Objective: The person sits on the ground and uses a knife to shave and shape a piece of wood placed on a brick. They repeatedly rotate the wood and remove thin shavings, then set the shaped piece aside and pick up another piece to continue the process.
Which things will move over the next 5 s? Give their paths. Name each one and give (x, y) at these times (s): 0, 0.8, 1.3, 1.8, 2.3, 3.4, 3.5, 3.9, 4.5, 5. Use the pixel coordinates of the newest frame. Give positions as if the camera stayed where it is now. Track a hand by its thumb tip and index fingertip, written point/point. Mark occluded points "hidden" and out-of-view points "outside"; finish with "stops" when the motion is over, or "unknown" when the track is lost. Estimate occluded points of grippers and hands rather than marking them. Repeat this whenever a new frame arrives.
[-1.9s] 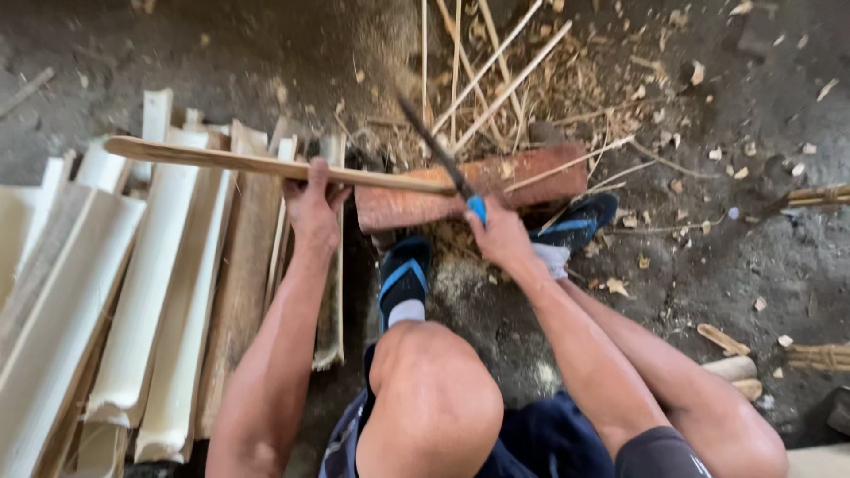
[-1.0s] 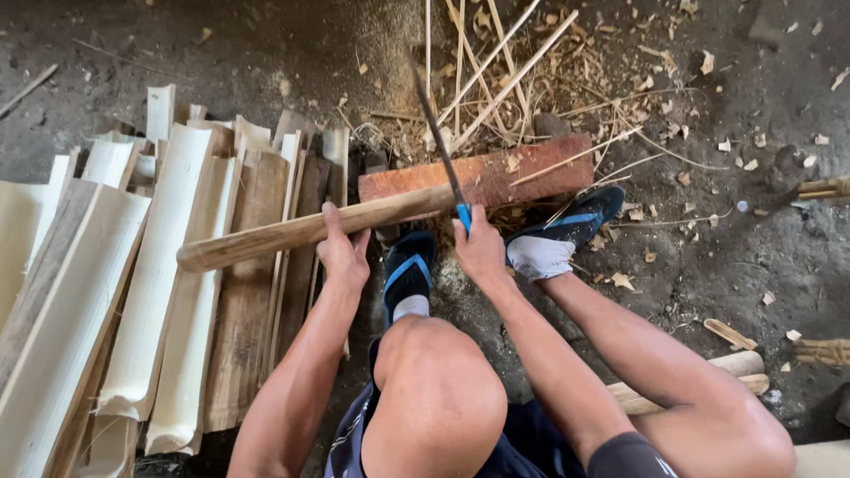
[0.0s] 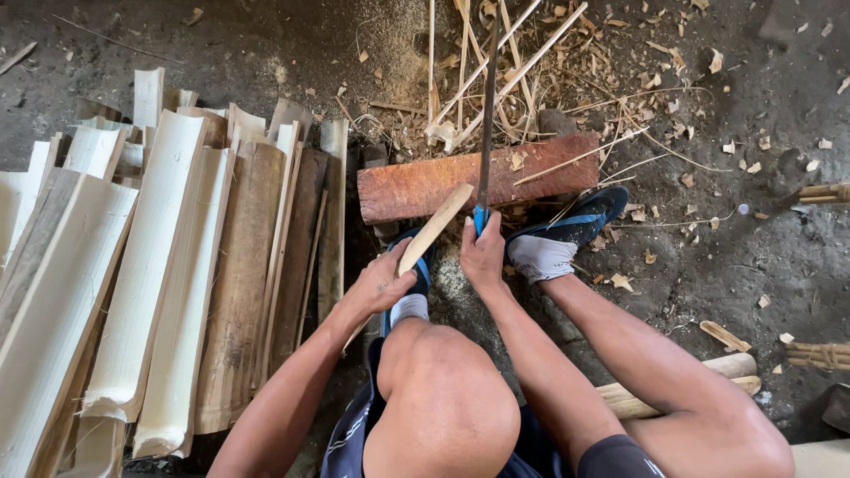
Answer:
large knife with blue handle: (486, 146) (459, 146) (446, 166) (457, 174) (444, 162) (462, 199) (465, 197) (459, 161) (447, 167) (456, 155)
tan bamboo slat with rounded ends: (398, 270) (393, 270) (390, 300) (387, 279) (389, 280) (374, 255) (370, 253) (329, 242) (318, 234) (322, 231)
left hand: (411, 276)/(406, 237) (405, 275)/(400, 231) (408, 287)/(404, 249) (396, 279)/(397, 242) (401, 290)/(390, 234) (406, 261)/(383, 203) (401, 260)/(385, 201) (359, 233)/(390, 199) (349, 224)/(391, 194) (350, 223)/(388, 193)
right hand: (468, 218)/(481, 220) (459, 214)/(474, 205) (459, 225)/(469, 209) (467, 216)/(478, 211) (479, 230)/(488, 229) (459, 246)/(467, 248) (464, 240)/(471, 244) (482, 210)/(493, 203) (485, 205)/(502, 199) (485, 203)/(497, 196)

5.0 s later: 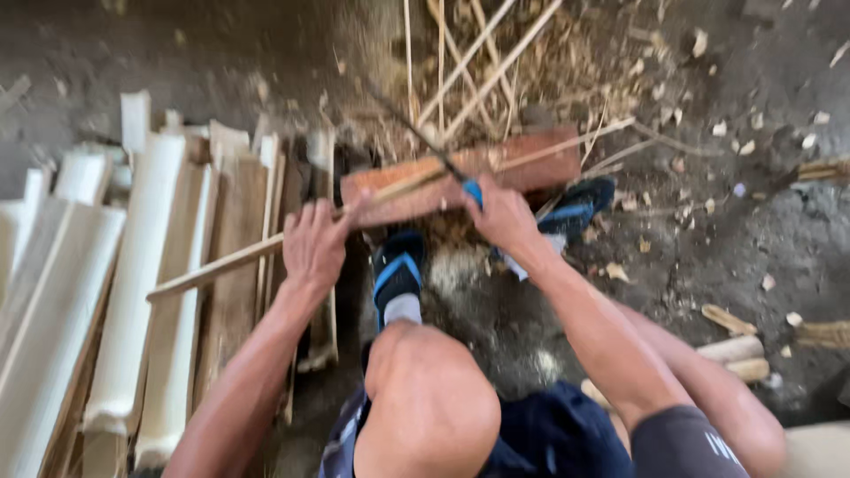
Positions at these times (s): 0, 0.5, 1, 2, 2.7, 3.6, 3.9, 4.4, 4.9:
large knife with blue handle: (436, 151) (436, 169) (436, 186) (432, 149) (415, 190) (414, 169) (420, 201) (461, 217) (462, 225)
tan bamboo slat with rounded ends: (303, 236) (311, 255) (361, 263) (372, 273) (373, 289) (368, 278) (365, 279) (396, 228) (635, 124)
left hand: (332, 226)/(366, 194) (349, 241)/(384, 200) (391, 260)/(357, 206) (379, 261)/(379, 236) (383, 265)/(384, 243) (379, 261)/(380, 241) (374, 261)/(380, 252) (414, 257)/(382, 187) (670, 167)/(645, 7)
right hand: (468, 197)/(480, 190) (453, 207)/(460, 201) (444, 217)/(457, 221) (437, 219)/(451, 200) (420, 224)/(432, 216) (428, 225)/(440, 218) (426, 232)/(439, 224) (473, 250)/(486, 237) (531, 274)/(577, 233)

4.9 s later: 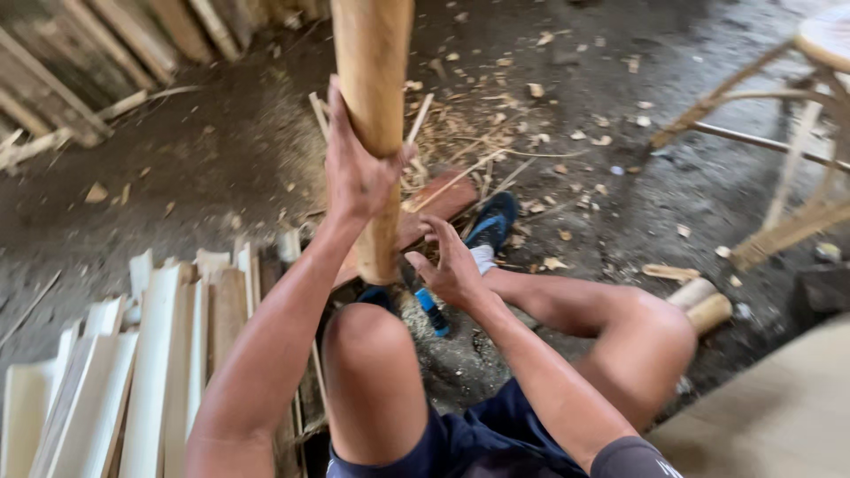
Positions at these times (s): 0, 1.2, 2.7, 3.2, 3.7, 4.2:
large knife with blue handle: (418, 289) (418, 289) (418, 289) (418, 289) (378, 253) (357, 217)
tan bamboo slat with rounded ends: (373, 133) (675, 313) hidden hidden hidden (593, 304)
split bamboo half with pale inside: (150, 372) (150, 372) (150, 372) (127, 397) (218, 222) (291, 216)
left hand: (418, 148)/(329, 83) (681, 329)/(698, 293) (233, 341)/(220, 326) (128, 366)/(127, 362) (255, 258)/(199, 226) (325, 237)/(254, 183)
right hand: (412, 260)/(426, 219) (616, 325)/(655, 339) (254, 326)/(252, 320) (266, 320)/(267, 317) (395, 287)/(406, 272) (375, 252)/(374, 230)

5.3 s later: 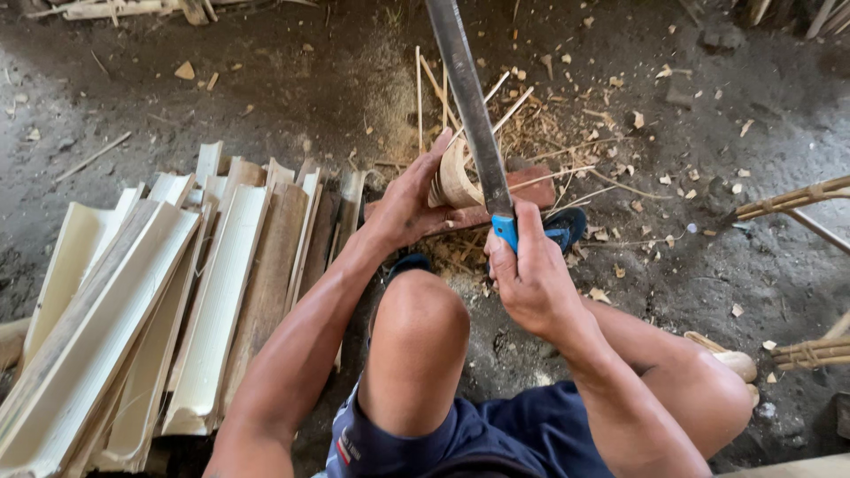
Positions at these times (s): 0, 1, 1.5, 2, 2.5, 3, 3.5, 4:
large knife with blue handle: (481, 139) (481, 129) (471, 110) (452, 184) (450, 208) (458, 209) (440, 206) (427, 116)
split bamboo half with pale inside: (454, 179) (466, 176) (454, 157) (441, 179) (417, 140) (433, 97) (411, 81) (374, 95)
left hand: (462, 219)/(452, 125) (469, 211)/(442, 121) (396, 31)/outside (375, 88)/(382, 78) (414, 86)/(421, 91) (452, 76)/(433, 30) (413, 68)/(401, 22) (344, 79)/(309, 30)
right hand: (490, 236)/(498, 210) (506, 221)/(521, 205) (532, 200)/(544, 182) (482, 217)/(494, 215) (443, 229)/(454, 229) (454, 214)/(470, 194) (444, 226)/(454, 222) (446, 182)/(447, 183)

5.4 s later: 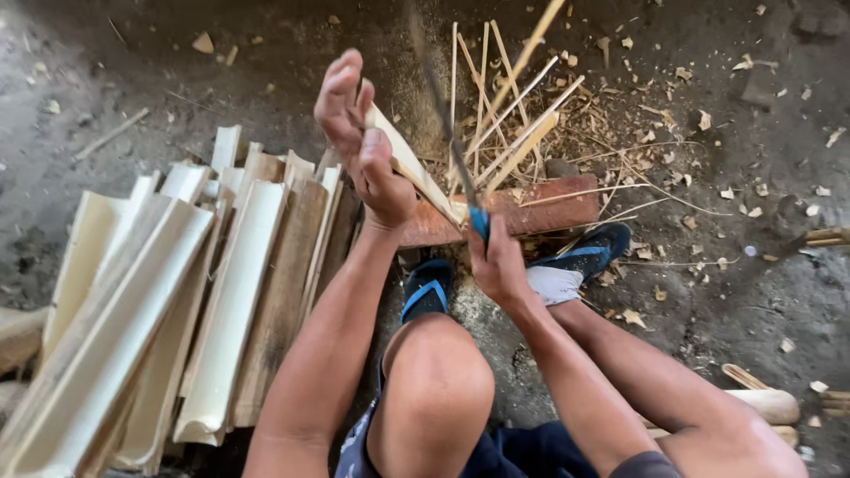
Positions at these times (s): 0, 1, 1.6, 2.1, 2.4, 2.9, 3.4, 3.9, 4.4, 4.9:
large knife with blue handle: (458, 157) (462, 214) (578, 165) (475, 141) (471, 220) (497, 247) (470, 208) (475, 232) (439, 203) (478, 242)
split bamboo half with pale inside: (409, 162) (429, 176) (425, 173) (422, 161) (424, 178) (414, 205) (440, 227) (434, 232) (416, 214) (423, 222)
left hand: (382, 135)/(354, 78) (401, 150)/(389, 102) (401, 135)/(371, 82) (393, 131)/(369, 74) (389, 140)/(373, 95) (372, 169)/(372, 139) (420, 214)/(430, 194) (401, 207)/(416, 184) (364, 182)/(373, 160) (430, 210)/(379, 178)
right hand: (473, 235)/(484, 227) (475, 270)/(488, 269) (495, 247)/(506, 238) (480, 226)/(487, 221) (481, 263)/(495, 261) (504, 297)/(517, 295) (499, 304)/(492, 318) (493, 290)/(496, 299) (470, 284)/(471, 287) (493, 278)/(493, 293)

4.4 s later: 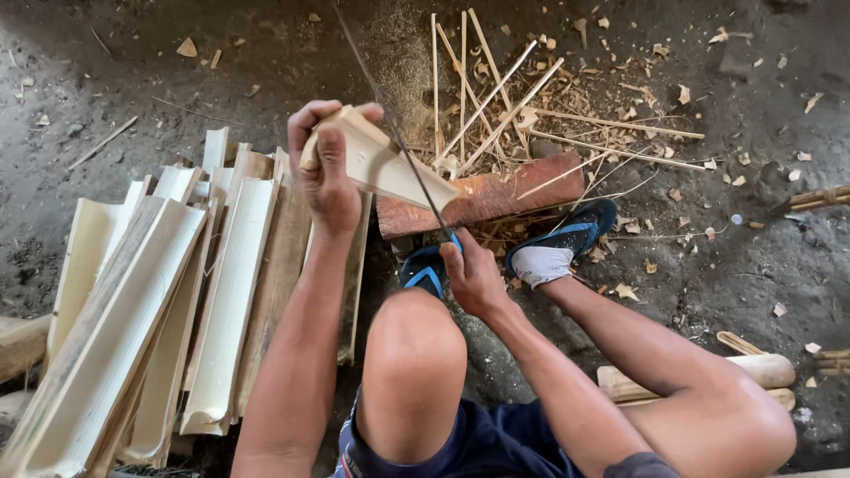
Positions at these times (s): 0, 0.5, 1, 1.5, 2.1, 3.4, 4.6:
large knife with blue handle: (414, 170) (460, 212) (428, 153) (443, 180) (453, 208) (471, 219) (465, 213)
split bamboo half with pale inside: (381, 163) (385, 165) (403, 143) (401, 143) (384, 167) (375, 148) (364, 164)
left hand: (328, 132)/(336, 114) (390, 152)/(341, 126) (409, 121)/(355, 122) (406, 119)/(353, 118) (383, 153)/(326, 143) (390, 152)/(391, 149) (311, 134)/(323, 109)
right hand: (449, 244)/(453, 250) (476, 245)/(479, 261) (453, 232)/(455, 246) (461, 241)/(461, 253) (463, 244)/(469, 255) (486, 254)/(483, 276) (478, 251)/(484, 260)

